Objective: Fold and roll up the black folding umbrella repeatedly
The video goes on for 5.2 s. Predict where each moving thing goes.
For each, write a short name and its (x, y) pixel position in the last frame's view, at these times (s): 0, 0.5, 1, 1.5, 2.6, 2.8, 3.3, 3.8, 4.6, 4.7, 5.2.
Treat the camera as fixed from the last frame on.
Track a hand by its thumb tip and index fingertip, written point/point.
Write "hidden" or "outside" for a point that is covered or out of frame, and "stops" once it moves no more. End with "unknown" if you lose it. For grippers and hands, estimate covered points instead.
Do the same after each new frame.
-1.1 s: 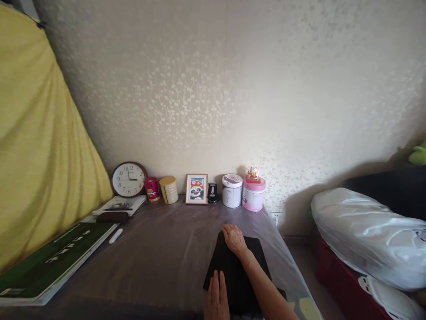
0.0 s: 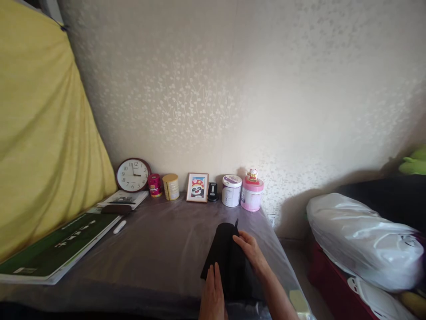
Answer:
left hand: (216, 316)/(216, 266) (216, 311)/(214, 273) (218, 294)/(216, 271) (212, 304)/(218, 265) (210, 305)/(214, 265) (212, 305)/(214, 264) (213, 311)/(214, 264) (213, 310)/(212, 269) (209, 295)/(204, 276) (212, 292)/(210, 274) (214, 305)/(216, 267)
right hand: (234, 236)/(232, 235) (216, 238)/(216, 235) (213, 244)/(208, 242) (211, 253)/(205, 255) (233, 228)/(231, 223) (254, 237)/(254, 235) (248, 248)/(246, 250) (220, 235)/(220, 236) (211, 245)/(206, 247) (210, 247)/(204, 249) (210, 252)/(204, 253)

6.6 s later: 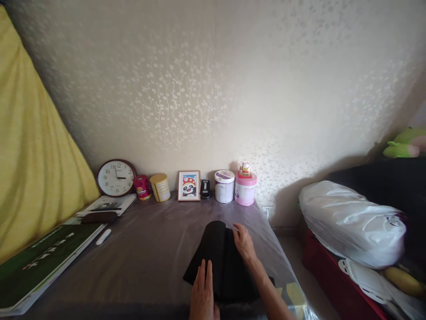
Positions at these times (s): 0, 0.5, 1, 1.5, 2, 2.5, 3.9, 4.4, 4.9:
left hand: (208, 313)/(209, 264) (207, 308)/(208, 263) (208, 309)/(208, 263) (208, 313)/(209, 265) (207, 314)/(207, 272) (202, 294)/(201, 277) (202, 303)/(204, 265) (203, 294)/(201, 262) (202, 293)/(200, 262)
right hand: (235, 229)/(231, 225) (243, 233)/(241, 241) (244, 231)/(243, 242) (224, 219)/(221, 223) (212, 224)/(211, 224) (205, 231)/(202, 233) (224, 237)/(222, 232) (226, 252)/(222, 244) (244, 241)/(241, 241)

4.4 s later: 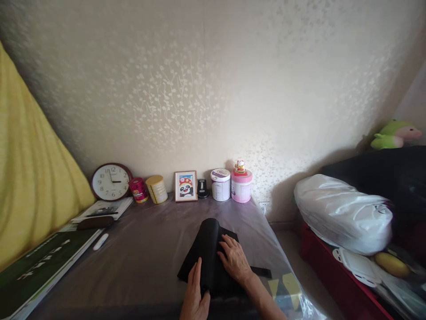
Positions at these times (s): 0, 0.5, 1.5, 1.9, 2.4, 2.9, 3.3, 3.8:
left hand: (202, 290)/(199, 260) (201, 289)/(198, 259) (201, 296)/(200, 261) (204, 300)/(203, 267) (201, 300)/(197, 276) (204, 300)/(206, 263) (200, 307)/(200, 264) (198, 302)/(197, 261)
right hand: (224, 249)/(220, 241) (241, 237)/(239, 237) (228, 225)/(229, 235) (211, 225)/(209, 225) (201, 234)/(199, 235) (197, 243)/(192, 248) (200, 242)/(195, 244) (222, 234)/(217, 229)

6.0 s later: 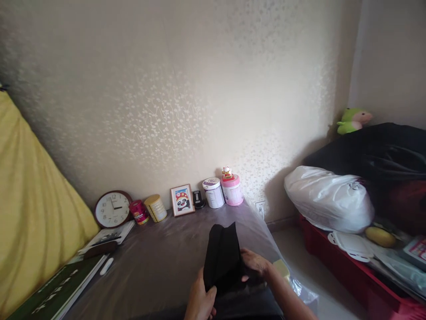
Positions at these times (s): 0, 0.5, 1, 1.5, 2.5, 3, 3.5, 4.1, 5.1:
left hand: (213, 285)/(207, 265) (215, 288)/(206, 262) (216, 292)/(208, 262) (215, 294)/(211, 273) (214, 306)/(213, 266) (215, 302)/(211, 265) (214, 298)/(211, 264) (214, 298)/(210, 264) (214, 303)/(214, 275)

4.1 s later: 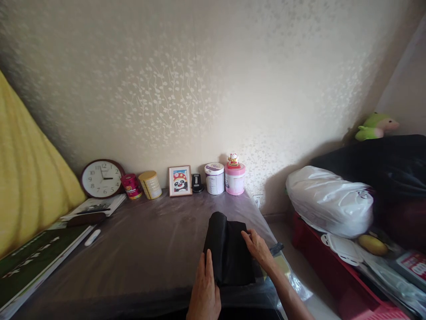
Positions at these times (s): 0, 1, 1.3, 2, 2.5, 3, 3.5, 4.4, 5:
left hand: (209, 286)/(208, 252) (209, 291)/(211, 262) (209, 288)/(208, 261) (216, 275)/(216, 255) (212, 276)/(210, 251) (213, 275)/(209, 252) (210, 291)/(209, 251) (211, 295)/(209, 250) (211, 295)/(208, 253)
right hand: (244, 233)/(244, 233) (214, 220)/(211, 220) (209, 225)/(209, 222) (206, 231)/(203, 230) (211, 232)/(206, 230) (213, 227)/(207, 227) (223, 216)/(221, 212) (236, 229)/(237, 233) (213, 223)/(212, 220)

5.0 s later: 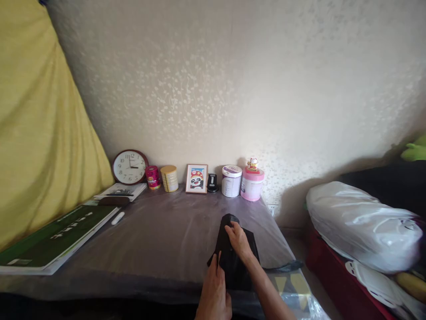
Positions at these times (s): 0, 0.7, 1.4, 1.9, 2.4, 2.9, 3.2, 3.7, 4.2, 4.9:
left hand: (221, 299)/(221, 255) (219, 292)/(217, 256) (217, 292)/(219, 255) (218, 294)/(218, 256) (219, 288)/(219, 254) (217, 295)/(218, 254) (218, 297)/(218, 254) (217, 295)/(217, 255) (218, 293)/(215, 259) (216, 283)/(210, 260)
right hand: (228, 226)/(227, 222) (220, 234)/(217, 239) (220, 243)/(215, 244) (221, 224)/(216, 226) (259, 232)/(254, 234) (248, 238)/(246, 240) (239, 229)/(237, 227) (225, 229)/(226, 225) (222, 229)/(218, 233) (214, 236)/(212, 239)

